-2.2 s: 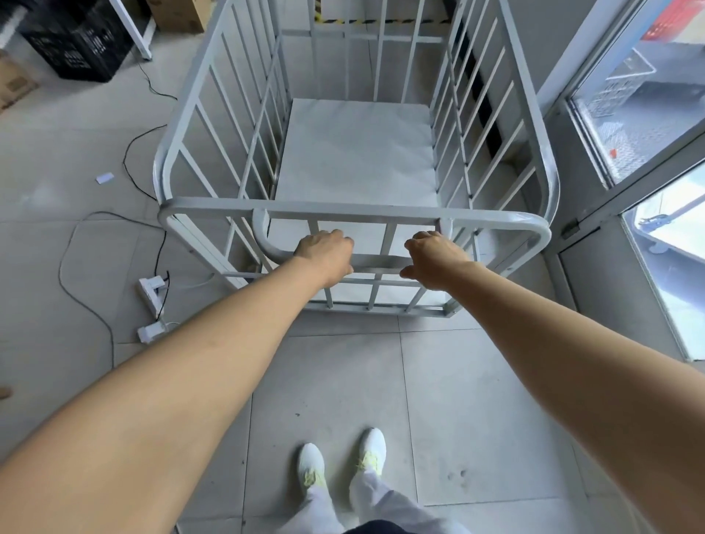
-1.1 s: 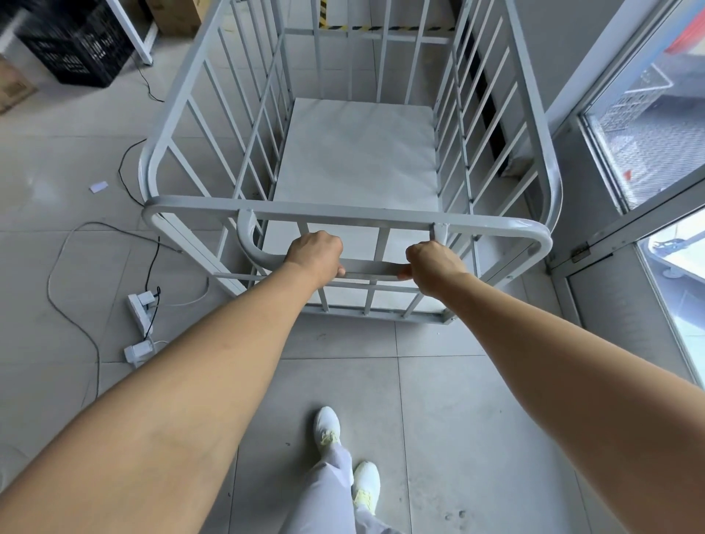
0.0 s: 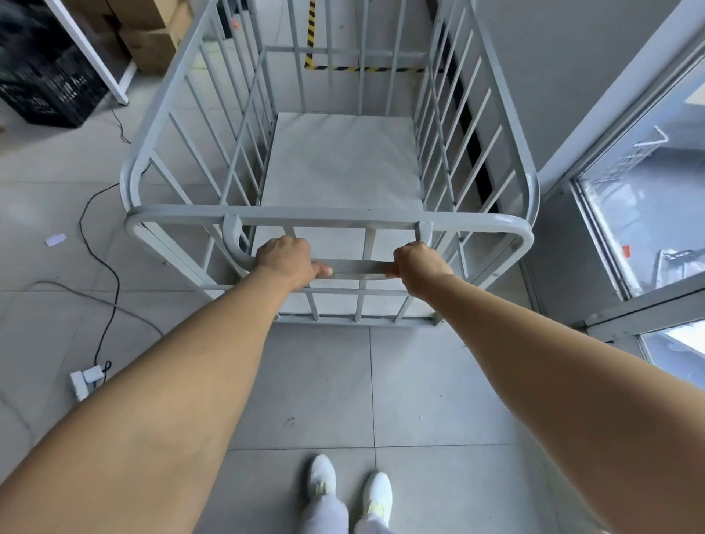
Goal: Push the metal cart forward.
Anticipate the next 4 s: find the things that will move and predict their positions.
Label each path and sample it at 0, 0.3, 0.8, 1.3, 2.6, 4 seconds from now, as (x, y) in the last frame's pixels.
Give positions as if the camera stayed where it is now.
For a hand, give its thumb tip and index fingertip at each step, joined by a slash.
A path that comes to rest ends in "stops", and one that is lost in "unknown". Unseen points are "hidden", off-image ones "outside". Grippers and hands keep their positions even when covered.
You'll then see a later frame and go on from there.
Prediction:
white metal cage cart: (342, 171) (344, 139) (363, 89) (354, 47) outside outside
left hand: (332, 264)/(296, 260) (347, 217)/(315, 215) (369, 159)/(336, 162) (365, 111)/(339, 119) (292, 33)/(273, 40) outside
right hand: (416, 266)/(404, 265) (422, 221)/(412, 222) (427, 166)/(423, 169) (414, 120)/(416, 122) (327, 35)/(337, 42) outside

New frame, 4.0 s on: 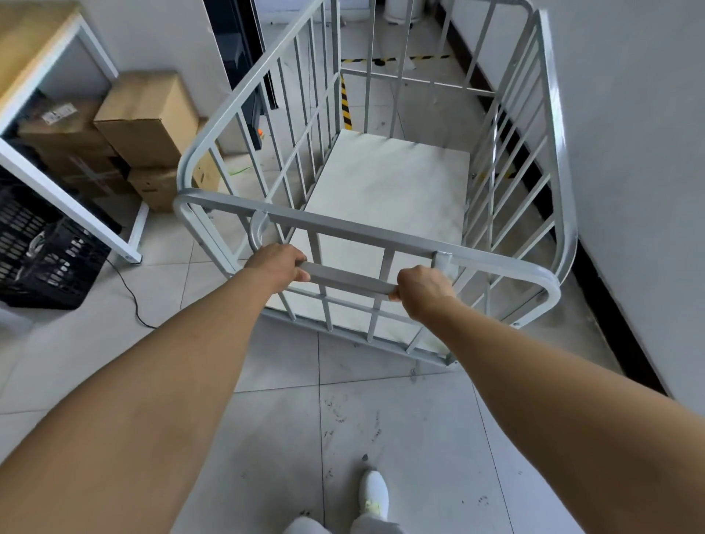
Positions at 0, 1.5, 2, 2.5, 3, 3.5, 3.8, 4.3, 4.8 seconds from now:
white metal cage cart: (386, 198) (414, 75) (453, 50) (460, 29) (468, 12) outside outside outside outside
left hand: (307, 275)/(303, 264) (397, 135)/(377, 134) (436, 106)/(418, 106) (461, 79)/(441, 80) (463, 54)/(445, 55) (453, 32)/(436, 35) (443, 20)/(426, 23) (423, 4)/(409, 6) (398, 2)/(389, 2)
right hand: (399, 289)/(403, 289) (463, 145)/(461, 153) (496, 110)/(491, 117) (514, 78)/(511, 87) (511, 58)/(507, 65) (499, 37)/(495, 44) (488, 24)/(483, 32) (467, 10)/(462, 19) (443, 7)/(439, 13)

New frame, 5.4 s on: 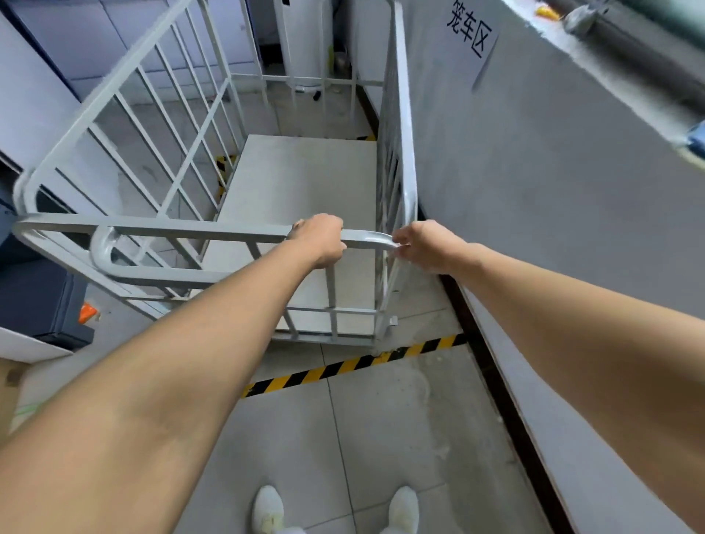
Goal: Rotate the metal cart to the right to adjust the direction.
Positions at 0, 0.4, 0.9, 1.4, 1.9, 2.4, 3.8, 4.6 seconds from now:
white metal cage cart: (281, 196) (319, 182) (338, 166) (344, 172) (350, 174) (351, 179) (337, 176) (346, 165)
left hand: (340, 240)/(335, 229) (384, 220)/(372, 215) (378, 230)/(354, 228) (373, 232)/(343, 236) (375, 230)/(345, 236) (373, 229)/(343, 235) (363, 239)/(336, 240) (359, 241)/(331, 241)
right hand: (396, 250)/(399, 248) (422, 227)/(421, 222) (413, 206)/(398, 190) (406, 205)/(396, 193) (408, 206)/(394, 192) (408, 208)/(396, 194) (406, 208)/(394, 192) (402, 206)/(406, 189)

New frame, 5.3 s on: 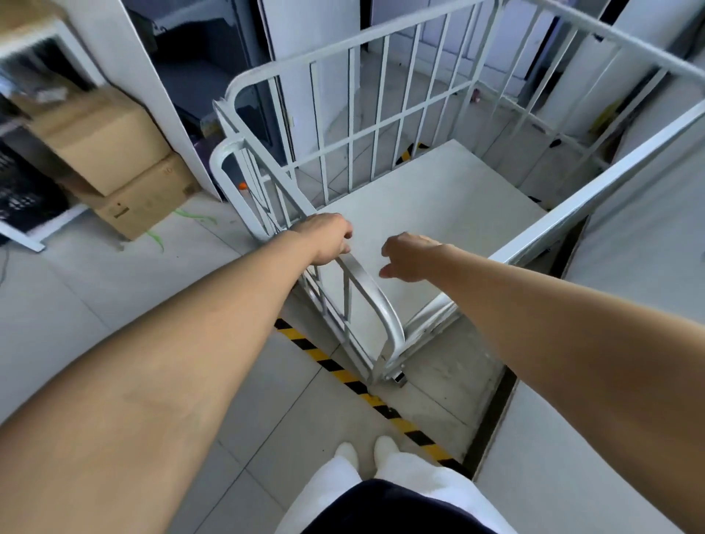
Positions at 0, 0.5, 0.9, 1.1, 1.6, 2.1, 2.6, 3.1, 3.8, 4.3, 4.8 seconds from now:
white metal cage cart: (424, 209) (426, 203) (426, 203) (426, 203) (254, 70) (274, 54) (297, 52) (301, 65) (289, 71) (294, 75) (295, 78)
left hand: (348, 243)/(347, 229) (212, 167)/(221, 161) (177, 111)/(188, 114) (178, 83)/(189, 84) (180, 36)/(196, 40) (229, 29)/(241, 34) (268, 38)/(279, 45) (279, 64)/(286, 76) (270, 79)/(277, 90) (275, 89)/(277, 100) (269, 99)/(280, 98)
right hand: (380, 268)/(389, 252) (240, 184)/(258, 179) (207, 125)/(224, 126) (201, 97)/(219, 102) (205, 62)/(221, 71) (238, 56)/(251, 67) (260, 67)/(273, 72) (264, 70)/(271, 76) (252, 85)/(257, 89) (245, 95)/(253, 103) (243, 96)/(251, 103)

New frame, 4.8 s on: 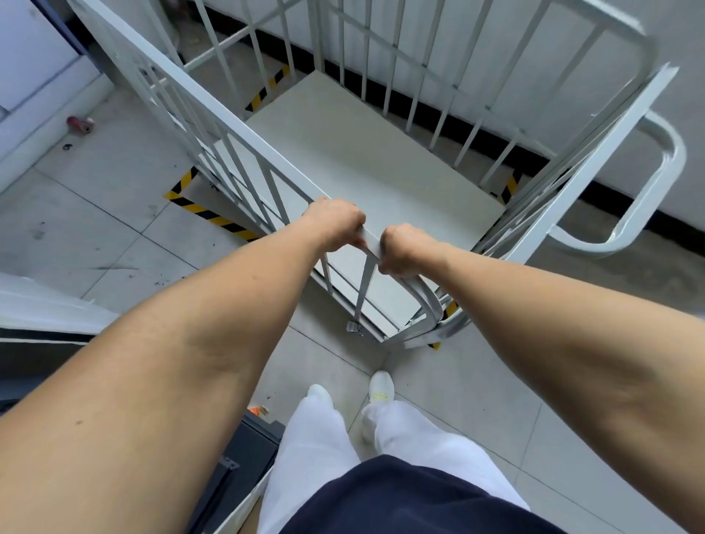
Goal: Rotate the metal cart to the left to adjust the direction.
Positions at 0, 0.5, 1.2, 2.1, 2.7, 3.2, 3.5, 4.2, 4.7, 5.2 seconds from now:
left hand: (365, 237)/(350, 229) (337, 220)/(328, 213) (340, 220)/(324, 210) (352, 227)/(331, 214) (365, 228)/(346, 216) (365, 228)/(346, 215) (373, 233)/(356, 218) (367, 232)/(348, 218) stops
right hand: (388, 264)/(387, 258) (383, 267)/(390, 259) (376, 262)/(403, 277) (385, 264)/(411, 272) (396, 266)/(427, 277) (394, 264)/(428, 275) (407, 267)/(439, 277) (402, 270)/(424, 281) (403, 270)/(433, 283) (402, 268)/(433, 283)

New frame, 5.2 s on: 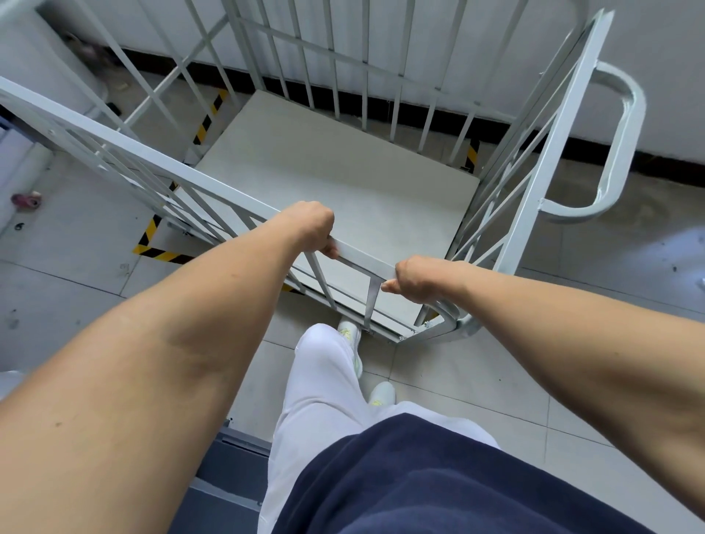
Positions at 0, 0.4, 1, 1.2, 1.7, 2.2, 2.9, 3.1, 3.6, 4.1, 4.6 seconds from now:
left hand: (340, 251)/(316, 241) (341, 253)/(318, 244) (340, 254)/(318, 244) (339, 256)/(317, 245) (339, 253)/(317, 243) (339, 252)/(318, 243) (340, 253)/(317, 244) (343, 251)/(318, 242) (344, 250)/(324, 244) (345, 244)/(334, 248) (345, 242)/(337, 246)
right hand: (381, 280)/(415, 287) (384, 280)/(418, 286) (382, 282)/(412, 291) (382, 282)/(408, 286) (383, 280)/(409, 284) (383, 279)/(407, 281) (384, 280)/(409, 283) (386, 278)/(413, 285) (387, 278)/(414, 285) (393, 275)/(427, 282) (397, 274)/(431, 281)

